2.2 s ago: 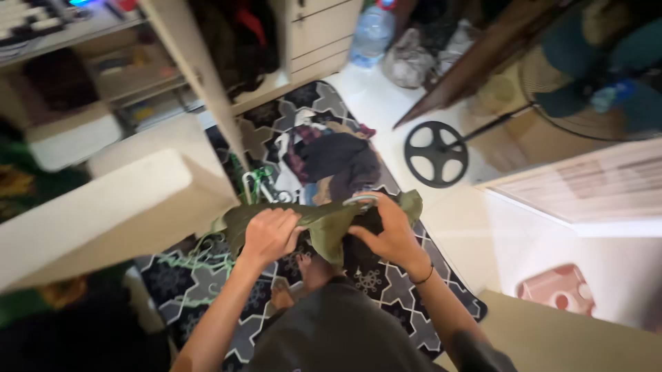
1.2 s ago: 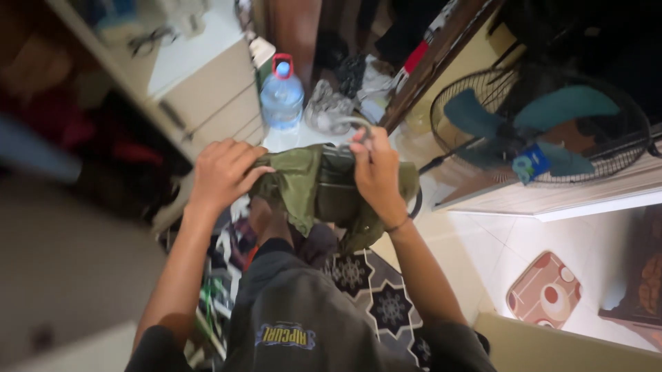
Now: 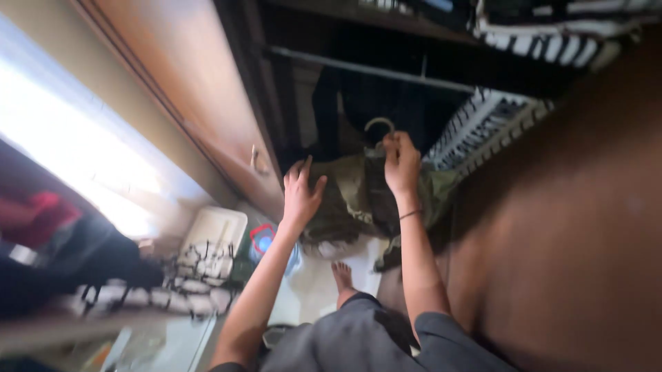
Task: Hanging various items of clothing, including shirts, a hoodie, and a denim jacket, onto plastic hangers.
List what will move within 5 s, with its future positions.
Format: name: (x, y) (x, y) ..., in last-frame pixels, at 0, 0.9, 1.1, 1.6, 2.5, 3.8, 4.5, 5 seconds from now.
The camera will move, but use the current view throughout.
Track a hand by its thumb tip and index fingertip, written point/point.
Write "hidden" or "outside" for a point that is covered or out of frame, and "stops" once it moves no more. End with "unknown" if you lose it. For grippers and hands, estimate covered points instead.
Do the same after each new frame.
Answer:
olive green jacket: (357, 202) (336, 107) (328, 109) (317, 112) hidden hidden hidden hidden
grey plastic hanger: (379, 145) (302, 40) hidden hidden hidden hidden hidden hidden
left hand: (324, 180)/(310, 156) (298, 71)/(281, 59) (287, 47)/(267, 38) (274, 40)/(259, 37) (291, 208)/(295, 208) (411, 332)/(412, 334) outside outside
right hand: (389, 138)/(390, 139) (307, 29)/(310, 27) outside outside (316, 183)/(313, 177) outside outside outside

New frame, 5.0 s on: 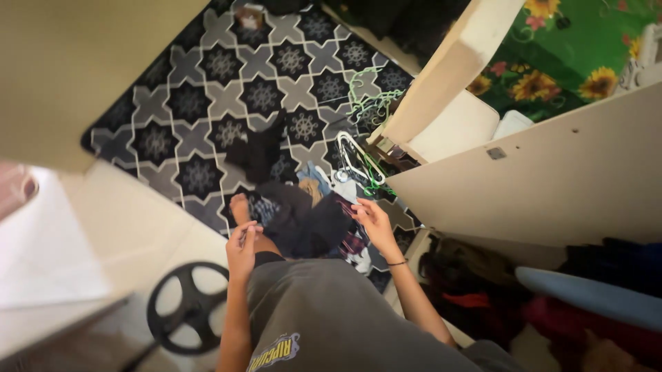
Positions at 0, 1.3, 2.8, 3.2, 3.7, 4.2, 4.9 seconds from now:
black collared shirt: (258, 151) (258, 151) (258, 151) (258, 151) (264, 147) (287, 140) (281, 136)
left hand: (252, 226)/(256, 221) outside outside (286, 22)/(285, 28) (298, 100)/(296, 104) (292, 114)/(310, 119) (287, 83)/(293, 91)
right hand: (359, 210)/(357, 200) (364, 34)/(367, 33) (207, 32)/(212, 43) (236, 84)/(237, 90) (257, 137)/(274, 150) (284, 144)/(277, 145) (250, 150)/(253, 156)

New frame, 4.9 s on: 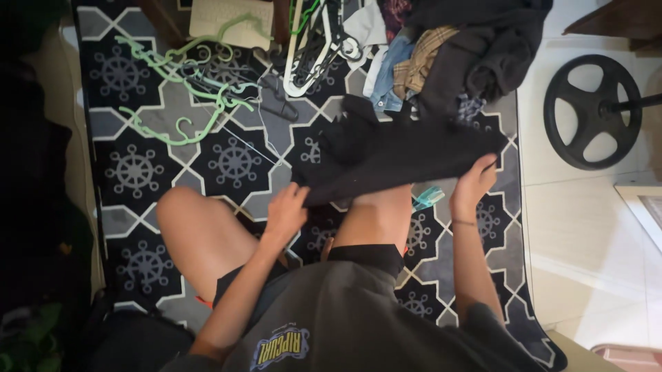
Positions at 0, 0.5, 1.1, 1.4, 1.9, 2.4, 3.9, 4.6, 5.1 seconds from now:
black collared shirt: (393, 153) (382, 91) (279, 158) (286, 169) (281, 181) (282, 176) (379, 109) (425, 170) (476, 196)
black plastic hanger: hidden hidden hidden hidden hidden (306, 63) (488, 198) (518, 209) (520, 217)
left hand: (304, 211)/(309, 192) (234, 93)/(243, 75) (233, 184)/(236, 176) (272, 140)/(249, 129) (267, 145)/(259, 139) (265, 182)/(263, 178) (431, 32)/(414, 16) (563, 99)/(562, 81) (579, 181)/(636, 151)
right hand: (492, 157)/(482, 153) (501, 150)/(506, 137) (306, 180)/(308, 179) (297, 122)/(314, 90) (293, 156)/(300, 154) (276, 104)/(288, 91) (527, 258)/(512, 251) (516, 271)/(499, 267) (512, 262)/(493, 251)

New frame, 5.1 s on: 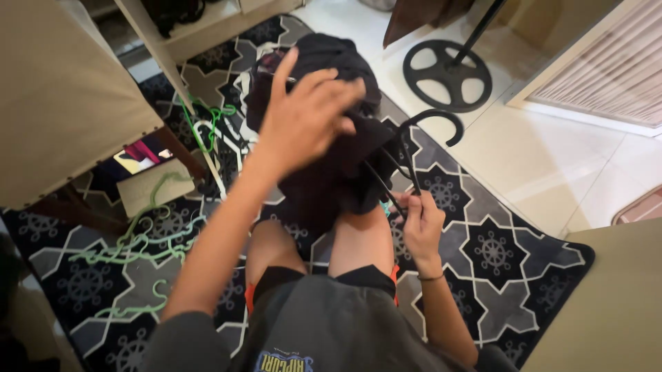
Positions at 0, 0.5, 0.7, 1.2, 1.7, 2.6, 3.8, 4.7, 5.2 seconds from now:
black collared shirt: (326, 170) (307, 138) (308, 151) (352, 143) (356, 139) (378, 130) (351, 114) (366, 63) (339, 62)
black plastic hanger: (398, 165) (389, 142) (371, 130) (372, 85) (375, 89) (413, 55) (383, 19) (363, 12) (333, 39)
left hand: (354, 127)/(356, 98) (320, 85)/(315, 82) (300, 86)/(295, 83) (314, 76)/(303, 79) (316, 80)/(305, 80) (351, 51)/(338, 47) outside/(270, 29) (338, 25)/(309, 19) (311, 49)/(287, 52)
right hand: (413, 195)/(403, 198) (341, 172)/(353, 161) (381, 155)/(393, 157) (457, 140)/(471, 151) (474, 124)/(490, 139) (452, 68)/(464, 43) (430, 10)/(455, 31) (401, 5)/(430, 11) (375, 213)/(396, 198)

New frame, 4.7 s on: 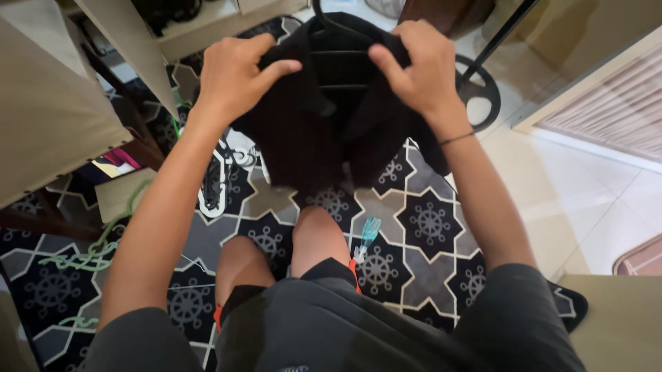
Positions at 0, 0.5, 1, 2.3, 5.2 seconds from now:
black collared shirt: (331, 109) (308, 113) (277, 128) (259, 98) outside
black plastic hanger: (336, 46) (303, 69) (264, 85) (234, 34) outside
teal spray bottle: (367, 236) (373, 228) (381, 221) (378, 154) (71, 257)
left hand: (298, 67)/(267, 57) (271, 88)/(247, 88) (232, 108)/(204, 111) (202, 55)/(184, 61) outside
right hand: (372, 49)/(406, 55) (360, 238)/(384, 223) (376, 235)/(395, 228) (389, 146)/(382, 135) (59, 229)/(45, 234)

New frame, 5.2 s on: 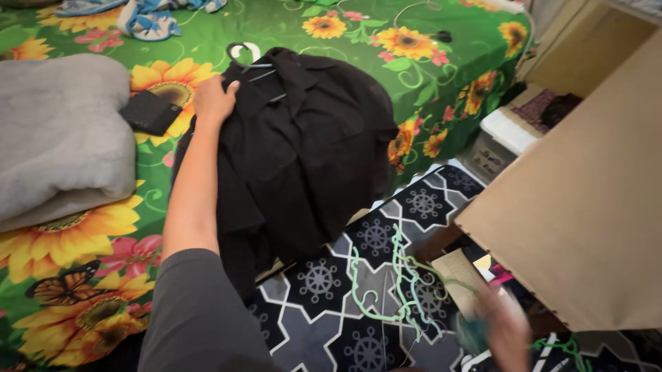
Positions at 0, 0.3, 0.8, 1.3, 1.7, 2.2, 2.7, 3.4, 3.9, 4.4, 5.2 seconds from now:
teal spray bottle: (478, 325) (375, 188) (385, 241) outside outside outside outside outside stops
left hand: (237, 83)/(222, 79) (229, 104)/(210, 101) (226, 102)/(227, 101) (314, 208)/(317, 205) outside outside outside outside outside outside outside
right hand: (496, 307)/(485, 291) (380, 163)/(367, 159) (393, 227)/(379, 217) outside outside outside outside outside outside outside outside

